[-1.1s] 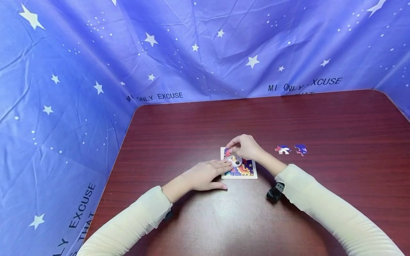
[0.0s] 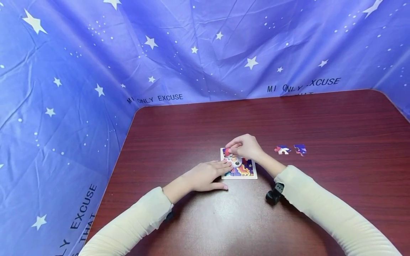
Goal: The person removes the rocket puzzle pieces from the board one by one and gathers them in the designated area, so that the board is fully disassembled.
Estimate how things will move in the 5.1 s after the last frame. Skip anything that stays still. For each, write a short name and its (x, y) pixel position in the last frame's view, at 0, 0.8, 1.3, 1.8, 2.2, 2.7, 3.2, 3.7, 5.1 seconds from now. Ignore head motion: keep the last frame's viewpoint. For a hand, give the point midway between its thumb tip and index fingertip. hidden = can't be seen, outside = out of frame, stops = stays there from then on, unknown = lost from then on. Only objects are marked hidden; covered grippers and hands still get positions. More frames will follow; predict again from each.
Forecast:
red and purple corner puzzle piece: (228, 152) (236, 152) (243, 153) (252, 152) (260, 149) (263, 148) (263, 149) (263, 150) hidden
right hand: (230, 150) (239, 149) (245, 149) (255, 148) (265, 146) (269, 144) (268, 146) (269, 145) (253, 163)

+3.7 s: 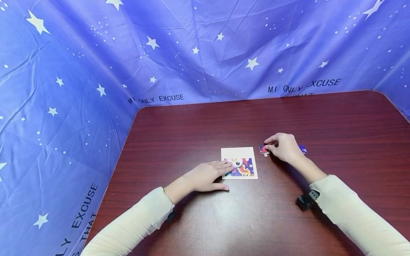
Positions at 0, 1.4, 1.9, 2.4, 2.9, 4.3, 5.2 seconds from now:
right hand: (270, 145) (253, 163) (254, 164) (255, 164) (253, 163) (253, 160) (248, 157)

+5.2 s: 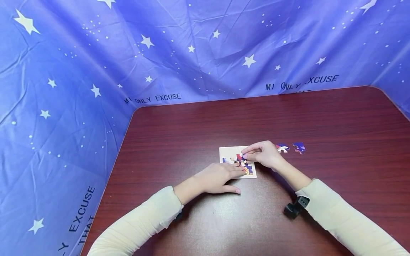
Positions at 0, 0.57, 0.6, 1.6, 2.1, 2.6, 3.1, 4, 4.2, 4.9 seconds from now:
pink and navy edge puzzle piece: (241, 159) (249, 159) (250, 160) (270, 158) (282, 160) (297, 161) (302, 160) stops
right hand: (247, 156) (256, 156) (256, 157) (277, 157) (290, 158) (307, 158) (311, 156) stops

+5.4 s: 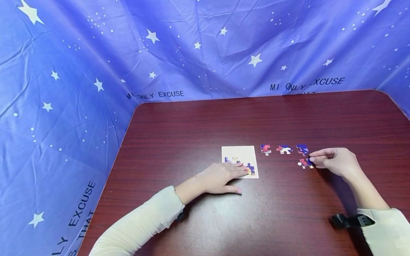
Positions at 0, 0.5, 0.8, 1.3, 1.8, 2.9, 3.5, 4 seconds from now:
right hand: (314, 158) (299, 152) (280, 150) (260, 153) (247, 157) (241, 156) stops

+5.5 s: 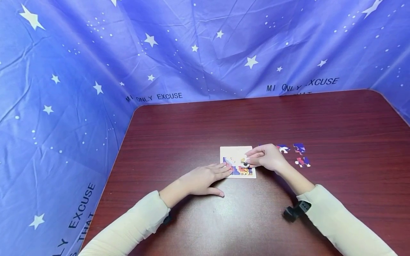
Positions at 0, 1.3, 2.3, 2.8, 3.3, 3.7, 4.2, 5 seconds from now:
white rocket window puzzle piece: (245, 162) (272, 164) (286, 161) (287, 160) (286, 162) stops
right hand: (250, 159) (278, 161) (294, 159) stops

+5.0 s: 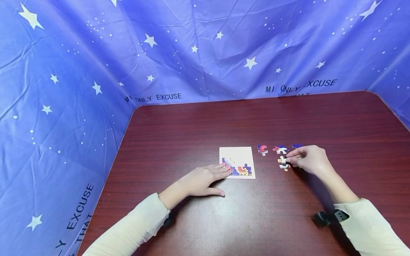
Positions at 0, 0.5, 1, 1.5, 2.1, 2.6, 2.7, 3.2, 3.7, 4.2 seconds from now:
right hand: (292, 159) (284, 158) (255, 157) (238, 158) (234, 158) stops

